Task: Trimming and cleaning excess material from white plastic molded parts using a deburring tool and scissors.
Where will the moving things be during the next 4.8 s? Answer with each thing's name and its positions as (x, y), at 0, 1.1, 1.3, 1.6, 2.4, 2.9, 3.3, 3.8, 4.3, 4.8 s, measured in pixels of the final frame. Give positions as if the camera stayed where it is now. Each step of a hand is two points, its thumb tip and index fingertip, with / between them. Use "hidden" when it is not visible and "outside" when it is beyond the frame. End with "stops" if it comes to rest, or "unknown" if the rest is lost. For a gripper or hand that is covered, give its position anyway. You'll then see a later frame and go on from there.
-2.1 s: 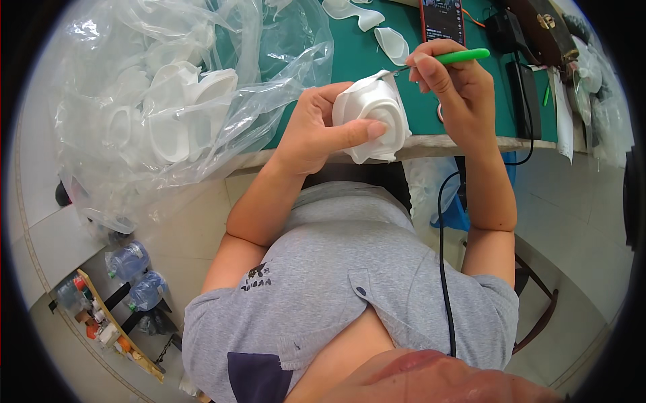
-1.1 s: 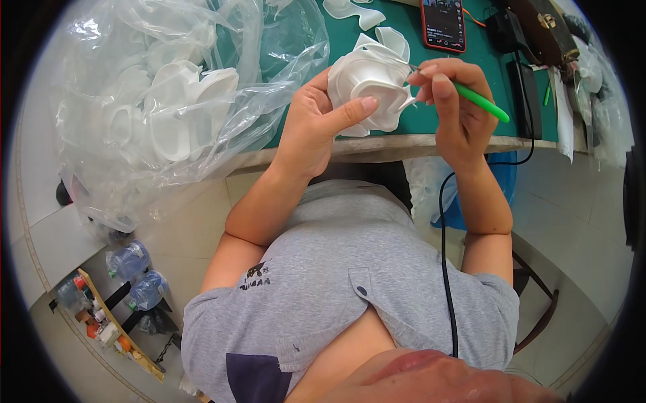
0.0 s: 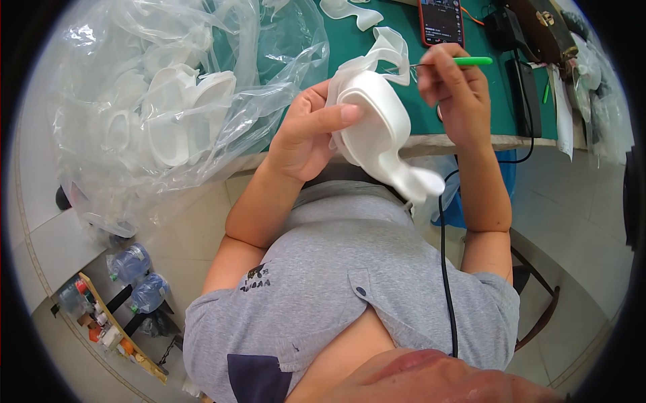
white molded plastic part: (373, 123) (396, 97) (365, 96) (373, 103) (367, 111) (364, 110) (367, 114) (371, 126) (370, 122) (371, 118)
green-handled deburring tool: (459, 61) (468, 92) (500, 95) (469, 111) (486, 94) (467, 127) (463, 129) (463, 132) (484, 120) (451, 93)
pink-handled scissors: (440, 111) (440, 111) (440, 111) (451, 93) (468, 80) (431, 116) (427, 117) (426, 122) (456, 116) (429, 79)
white excess plastic strip: hidden hidden hidden hidden hidden (369, 75) (375, 82) (381, 93) (372, 87) (365, 73)
left hand: (351, 109)/(370, 82) (370, 101)/(382, 87) (362, 100)/(366, 72) (379, 118)/(374, 79) (384, 119)/(376, 85) (387, 122)/(375, 90) (390, 127)/(379, 101) (393, 142)/(383, 116) (395, 136)/(389, 107) (380, 91)/(381, 84)
right hand: (442, 55)/(425, 58) (431, 91)/(448, 85) (492, 72)/(483, 63) (451, 108)/(466, 102) (464, 102)/(454, 84) (440, 139)/(435, 113) (438, 141)/(433, 114) (438, 144)/(433, 119) (443, 145)/(444, 115) (400, 107)/(411, 74)

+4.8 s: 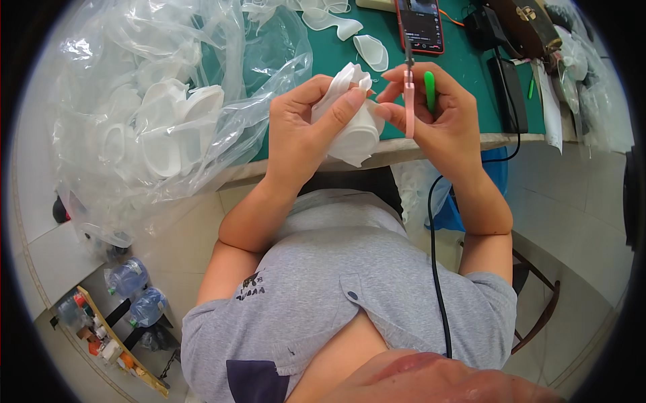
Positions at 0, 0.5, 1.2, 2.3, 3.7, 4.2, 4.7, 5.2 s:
white molded plastic part: (352, 123) (361, 120) (362, 125) (357, 150) (356, 140) (404, 102) (412, 98) (359, 95)
green-handled deburring tool: (430, 95) (446, 93) (453, 106) (447, 135) (426, 103) (449, 104) (464, 106) (474, 107)
pink-handled scissors: (409, 83) (436, 81) (434, 104) (418, 134) (416, 94) (480, 75) (480, 68) (460, 107)
white excess plastic strip: (345, 81) (323, 67) (362, 91) (372, 107) (348, 86) (274, 82) (361, 87) (304, 34)
left hand: (360, 97)/(362, 90) (323, 66)/(342, 69) (372, 126)/(370, 101) (369, 149)/(370, 128) (358, 100)/(362, 105) (235, 55)/(261, 61) (381, 58)/(366, 37) (345, 90)/(353, 78)
right hand: (380, 111)/(390, 79) (395, 112)/(406, 81) (412, 124)/(415, 93) (427, 143)/(419, 128) (383, 135)/(391, 105) (448, 90)/(453, 75) (451, 78)/(453, 66) (461, 109)/(467, 106)

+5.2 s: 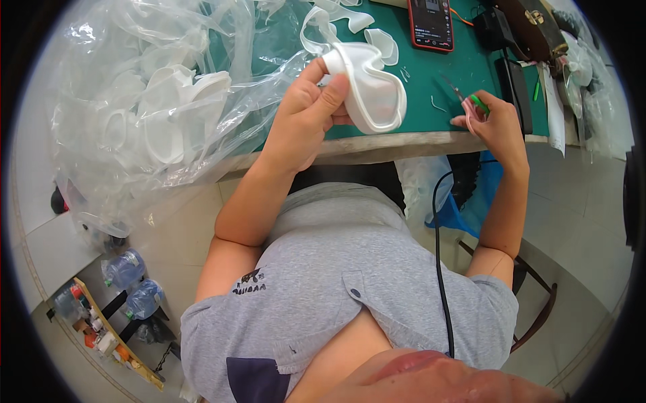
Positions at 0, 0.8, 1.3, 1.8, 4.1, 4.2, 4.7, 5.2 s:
white molded plastic part: (367, 88) (351, 86) (345, 83) (349, 76) (336, 74) (335, 76) (369, 84) (366, 86)
green-handled deburring tool: (479, 105) (421, 100) (419, 62) (415, 72) hidden hidden (458, 114) (435, 130)
pink-handled scissors: (465, 104) (449, 73) stops
left hand: (354, 81)/(361, 71) (340, 92)/(336, 65) (330, 97)/(326, 69) (340, 105)/(335, 67) (329, 94)/(334, 67) (329, 98)/(334, 73) (369, 100)/(372, 81) (368, 104)/(365, 88)
right hand: (466, 107)/(473, 104) (390, 113)/(402, 109) (409, 56)/(410, 54) (415, 76)/(413, 70) unknown

